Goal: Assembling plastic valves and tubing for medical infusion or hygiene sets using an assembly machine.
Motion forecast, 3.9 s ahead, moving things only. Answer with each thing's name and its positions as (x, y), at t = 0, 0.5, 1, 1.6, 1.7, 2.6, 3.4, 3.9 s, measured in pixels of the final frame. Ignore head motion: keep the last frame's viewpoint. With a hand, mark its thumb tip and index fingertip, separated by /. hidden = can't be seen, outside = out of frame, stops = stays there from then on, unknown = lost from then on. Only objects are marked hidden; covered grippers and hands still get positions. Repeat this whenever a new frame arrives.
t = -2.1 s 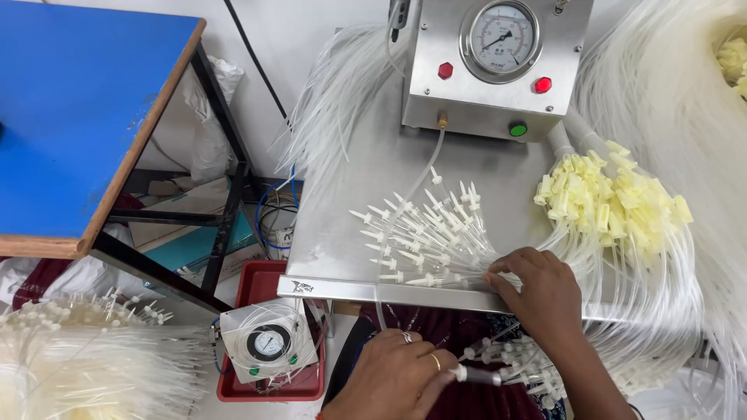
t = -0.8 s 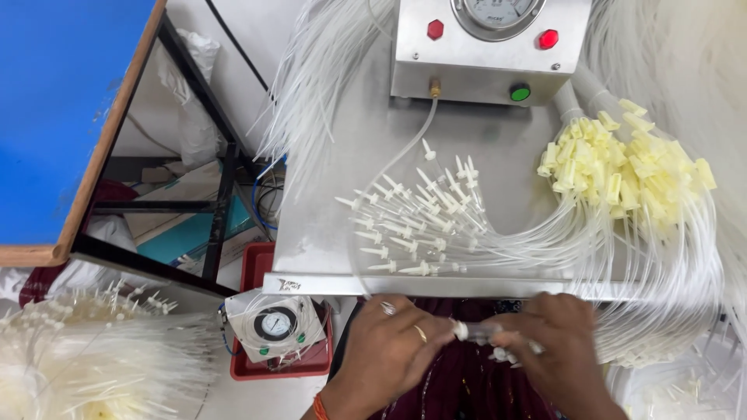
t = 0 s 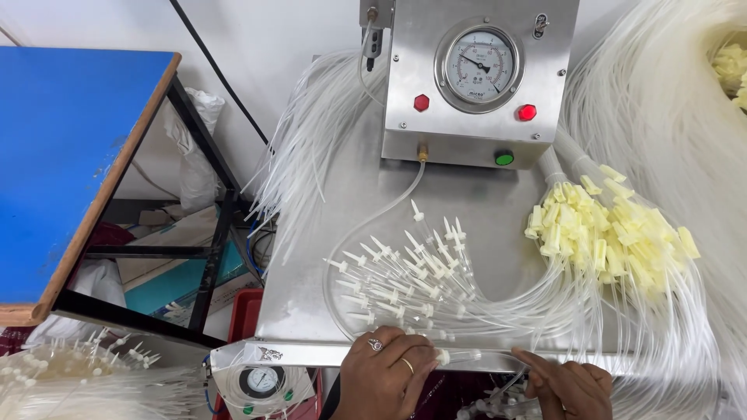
clear air test hose: (344, 240) (353, 248) (377, 260) (355, 252) (355, 254) (348, 237) (349, 236) (374, 251)
clear infusion set with white spike: (459, 356) (459, 401) outside hidden hidden hidden hidden hidden
clear infusion set with white spike: hidden (426, 337) (423, 333) (480, 394) (472, 399) (464, 357) (464, 357) outside
left hand: (433, 360)/(429, 356) (425, 405)/(427, 398) outside (433, 403)/(428, 385) (433, 403)/(428, 388) (437, 361)/(434, 352) (435, 363)/(432, 356) outside
right hand: (530, 366)/(522, 352) (555, 362)/(553, 345) (500, 313)/(506, 310) (473, 394)/(463, 363) (467, 399)/(458, 369) (535, 365)/(523, 347) (535, 364)/(523, 353) (478, 322)/(483, 305)

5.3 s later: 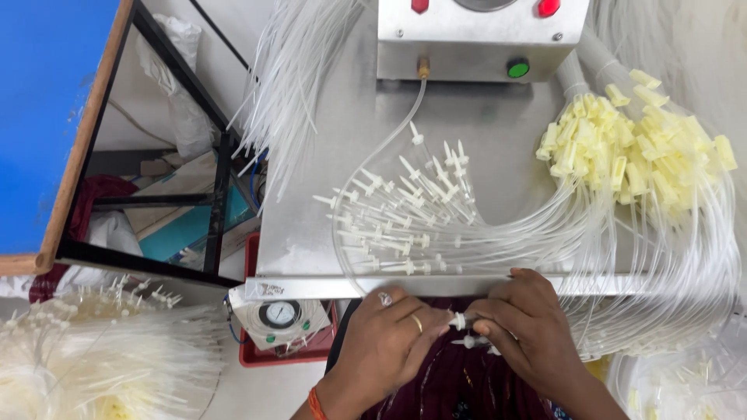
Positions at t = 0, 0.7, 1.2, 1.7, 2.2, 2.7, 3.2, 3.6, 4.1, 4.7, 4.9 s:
clear air test hose: (351, 177) (343, 174) (343, 175) (371, 195) (339, 189) (344, 180) (343, 174) (341, 175) (341, 182) (356, 189) (356, 189)
clear infusion set with white spike: (473, 322) (464, 299) (462, 296) (474, 352) hidden hidden hidden hidden hidden hidden hidden
clear infusion set with white spike: hidden hidden hidden (420, 270) (473, 311) (465, 315) (465, 297) (465, 291) (462, 293) (477, 333) hidden
left hand: (442, 327)/(445, 317) (440, 304)/(434, 297) (437, 299)/(432, 297) (441, 361)/(437, 355) (414, 319)/(409, 302) (430, 325)/(434, 317) (436, 301)/(434, 294) (436, 297)/(434, 287) (433, 299)/(432, 295) (437, 352)/(431, 346) (453, 356)/(448, 349)
right hand: (476, 320)/(478, 309) (525, 286)/(524, 286) (525, 284)/(522, 280) (426, 282)/(433, 259) (473, 319)/(470, 293) (488, 318)/(487, 300) (547, 301)/(538, 280) (547, 296)/(535, 282) (544, 295)/(534, 281) (550, 333)/(546, 325) (488, 288)/(484, 271)

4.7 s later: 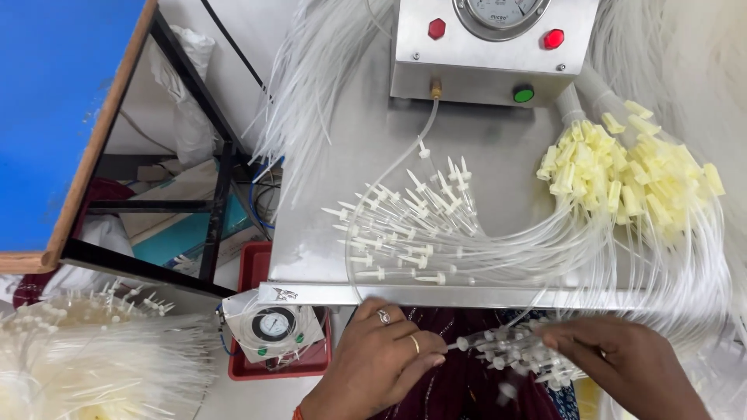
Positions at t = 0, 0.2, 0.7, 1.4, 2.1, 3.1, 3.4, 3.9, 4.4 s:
clear air test hose: (365, 196) (365, 197) (357, 188) (352, 176) (352, 181) (335, 191) (333, 195) (333, 194) (377, 204)
clear infusion set with white spike: (456, 279) (456, 279) (449, 278) (436, 280) (462, 294) (445, 305) (444, 314) (446, 307) (485, 351)
left hand: (441, 359)/(435, 353) (456, 363)/(452, 356) (439, 321)/(434, 314) (411, 283)/(405, 276) (424, 303)/(422, 287) (418, 308)/(413, 308) (422, 309)/(409, 309) (414, 313)/(414, 309) (456, 359)/(448, 356)
right hand: (549, 345)/(546, 337) (491, 297)/(487, 281) (451, 286)/(460, 273) (432, 283)/(438, 271) (441, 308)/(451, 286) (512, 309)/(518, 311) (513, 308)/(509, 304) (508, 309)/(508, 296) (558, 304)/(564, 296)

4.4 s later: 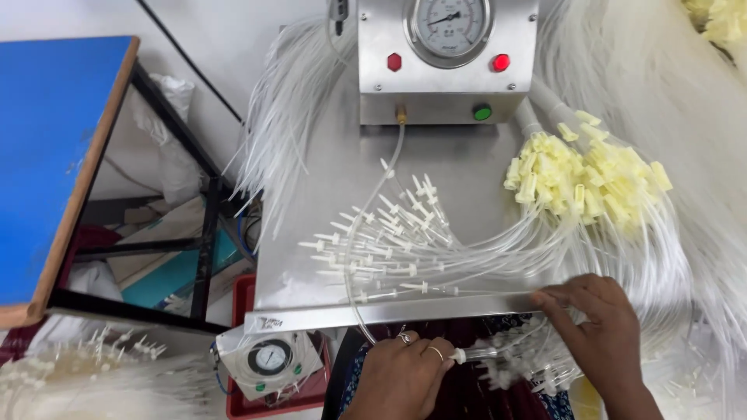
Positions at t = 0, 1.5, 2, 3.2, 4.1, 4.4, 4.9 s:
clear air test hose: (357, 222) (330, 216) (337, 208) (353, 235) (324, 214) (330, 221) (326, 221)
clear infusion set with white spike: (440, 288) (460, 318) (465, 315) (477, 379) hidden hidden hidden
clear infusion set with white spike: hidden (427, 275) (427, 275) (390, 294) (434, 319) (449, 322) (448, 323)
left hand: (449, 364)/(441, 362) (437, 323)/(434, 319) (440, 319)/(437, 313) (460, 406)/(451, 374) (395, 333)/(396, 325) (421, 333)/(419, 324) (423, 329)/(416, 325)
right hand: (538, 299)/(543, 290) (539, 315)/(527, 300) (538, 307)/(528, 297) (389, 306)/(392, 285) (492, 330)/(495, 312) (516, 319)/(510, 307) (516, 321)/(503, 299)

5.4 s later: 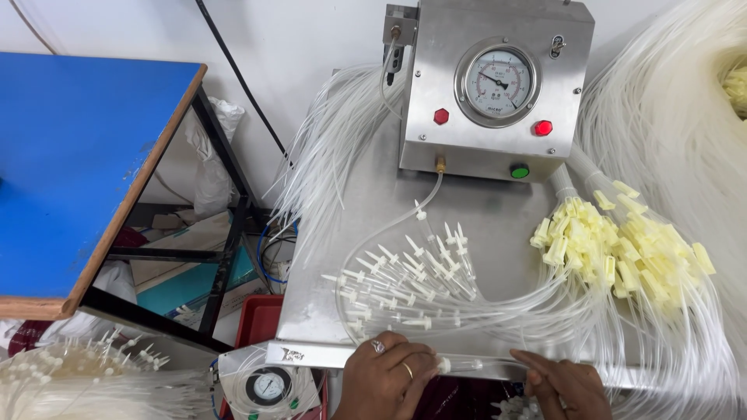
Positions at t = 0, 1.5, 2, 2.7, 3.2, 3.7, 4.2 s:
clear air test hose: (356, 247) (366, 257) (363, 257) (353, 251) (347, 253) (342, 255) (366, 256)
clear infusion set with white spike: (461, 365) outside outside hidden hidden hidden hidden
clear infusion set with white spike: (441, 322) (446, 335) (460, 374) (456, 380) (453, 380) (451, 381) outside
left hand: (430, 369)/(431, 365) (433, 404)/(433, 390) (420, 380)/(417, 365) (420, 384)/(421, 375) unknown
right hand: (530, 370)/(519, 355) (450, 335)/(454, 300) (479, 380)/(479, 354) (526, 381)/(537, 387) (511, 374)/(512, 361) (523, 375)/(516, 367) (537, 403)/(545, 401)

